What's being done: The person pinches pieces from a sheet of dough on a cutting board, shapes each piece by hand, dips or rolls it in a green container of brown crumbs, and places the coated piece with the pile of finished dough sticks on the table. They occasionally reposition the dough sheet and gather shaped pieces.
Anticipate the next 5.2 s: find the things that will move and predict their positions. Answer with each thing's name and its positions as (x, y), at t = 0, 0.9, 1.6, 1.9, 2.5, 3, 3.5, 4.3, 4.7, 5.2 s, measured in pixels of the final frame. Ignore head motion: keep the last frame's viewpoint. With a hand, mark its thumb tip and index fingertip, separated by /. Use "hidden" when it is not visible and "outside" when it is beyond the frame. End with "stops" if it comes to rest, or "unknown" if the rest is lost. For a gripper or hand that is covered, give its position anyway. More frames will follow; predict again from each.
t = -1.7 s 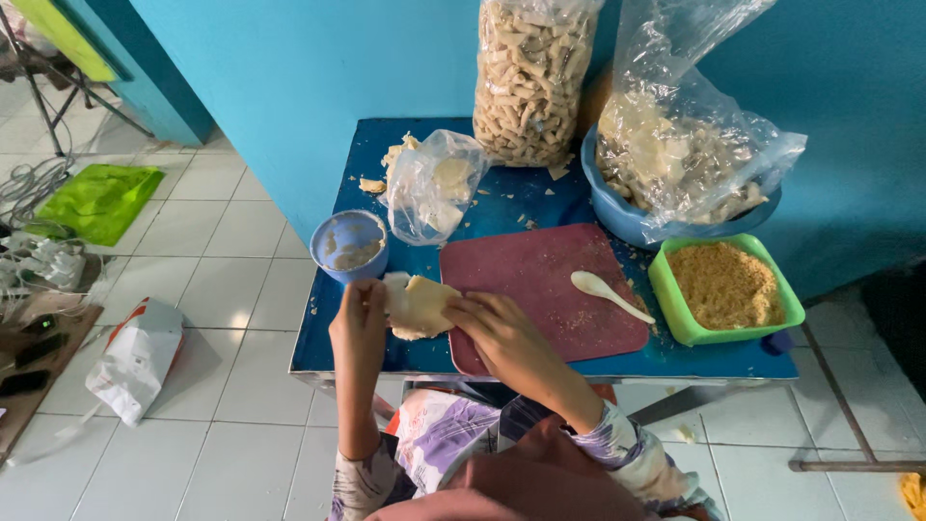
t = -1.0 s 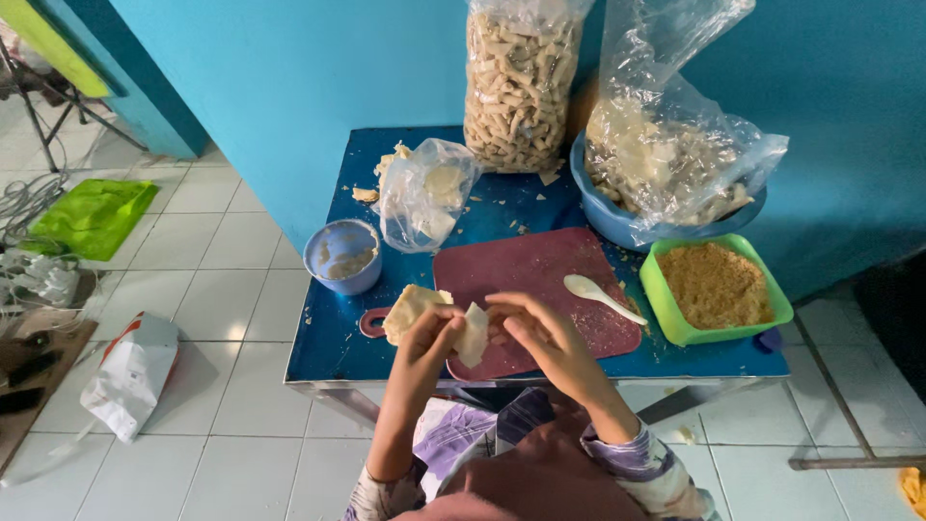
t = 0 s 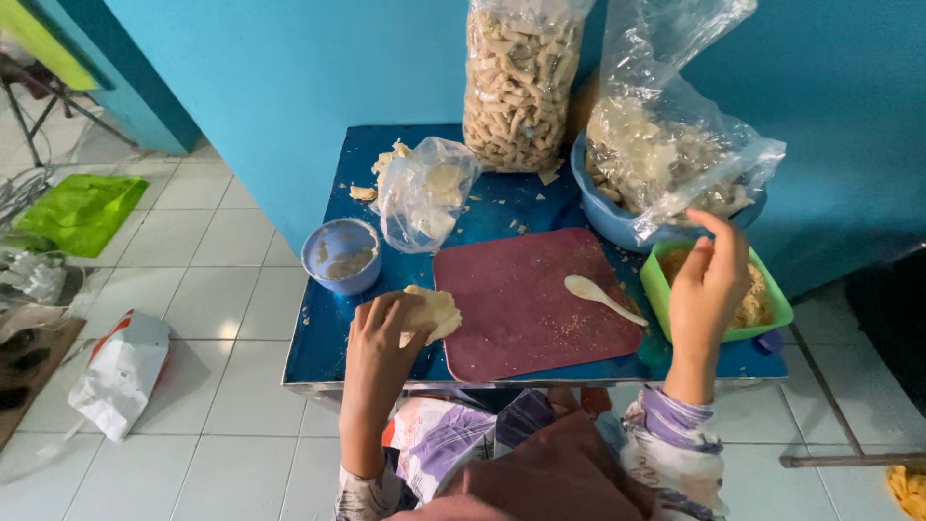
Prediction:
white plastic spoon: (599, 297) (599, 297) (599, 297) (599, 297) (599, 297) (599, 297) (599, 297) (593, 294) (549, 293) (537, 305)
thin dough wrapper: hidden hidden (415, 311) (351, 298) (459, 312) (477, 325) (456, 311) (534, 321) (536, 321) (530, 327)
left hand: (428, 329)/(415, 301) (440, 325)/(431, 311) (402, 303)/(398, 298) (321, 303)/(322, 300) (458, 330)/(453, 305) (457, 333)/(447, 314) (400, 313)/(396, 305) (497, 340)/(497, 322) (515, 355)/(526, 334) (514, 359)/(526, 334)
right hand: (701, 241)/(690, 215) (481, 322)/(464, 309) (460, 333)/(436, 309) (456, 331)/(436, 308) (480, 326)/(476, 312) (499, 319)/(500, 315) (507, 317)/(493, 306) (598, 304)/(603, 279) (565, 307)/(556, 289) (560, 328)/(538, 307)

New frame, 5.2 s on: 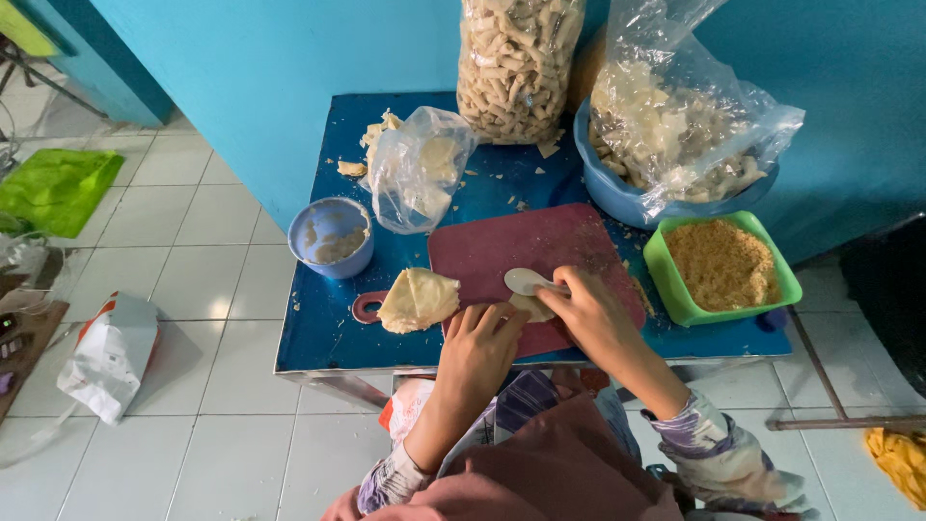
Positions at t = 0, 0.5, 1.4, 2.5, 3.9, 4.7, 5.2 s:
white plastic spoon: (538, 285) (551, 276) (588, 260) stops
thin dough wrapper: (531, 307) (537, 301) (533, 303) (525, 305) (521, 305) (515, 297) (512, 298)
left hand: (515, 339)/(527, 314) (514, 338)/(527, 314) (506, 322)/(500, 304) (504, 320)/(497, 311) (511, 318)/(508, 312) (505, 306)/(498, 304) (506, 311)/(504, 302)
right hand: (560, 306)/(538, 286) (573, 295)/(556, 278) (647, 284)/(651, 277) (570, 291)/(572, 289) (532, 305)/(535, 296) (525, 310)/(522, 298) (531, 315)/(519, 295)

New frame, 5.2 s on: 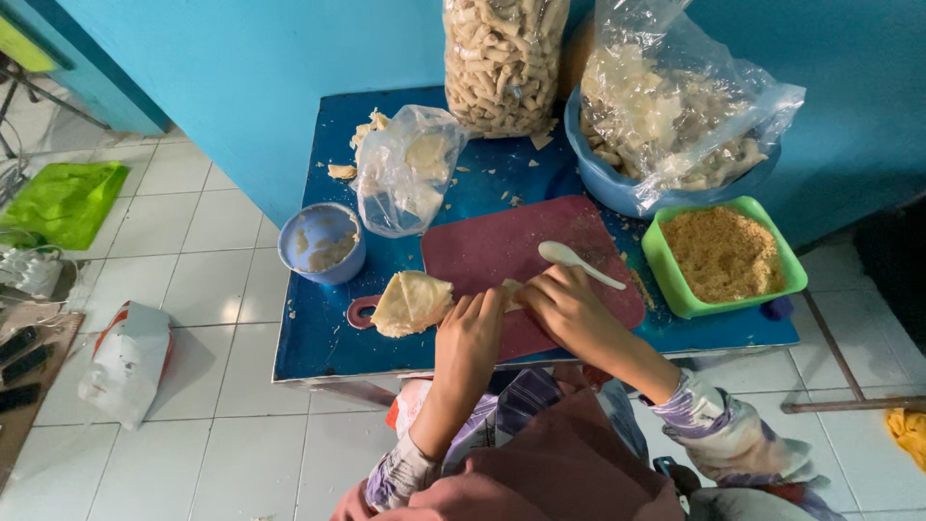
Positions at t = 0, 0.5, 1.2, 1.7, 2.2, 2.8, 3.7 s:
white plastic spoon: (576, 260) (576, 260) (576, 260) (576, 260) (576, 260) (576, 260) (524, 279)
thin dough wrapper: (511, 295) (511, 292) (506, 286) (497, 251) (485, 226) stops
thin dough wrapper: hidden hidden hidden hidden (425, 286) (507, 252) (526, 305)
left hand: (505, 308)/(503, 299) (506, 302)/(501, 293) (495, 310)/(501, 281) (456, 315)/(454, 279) (432, 298)/(421, 295) (487, 271)/(489, 249) (501, 330)/(508, 306)
right hand: (532, 310)/(518, 292) (527, 297)/(523, 283) (531, 309)/(516, 280) (504, 250)/(503, 218) (454, 298)/(442, 271) (525, 263)/(522, 246) (560, 290)/(527, 281)

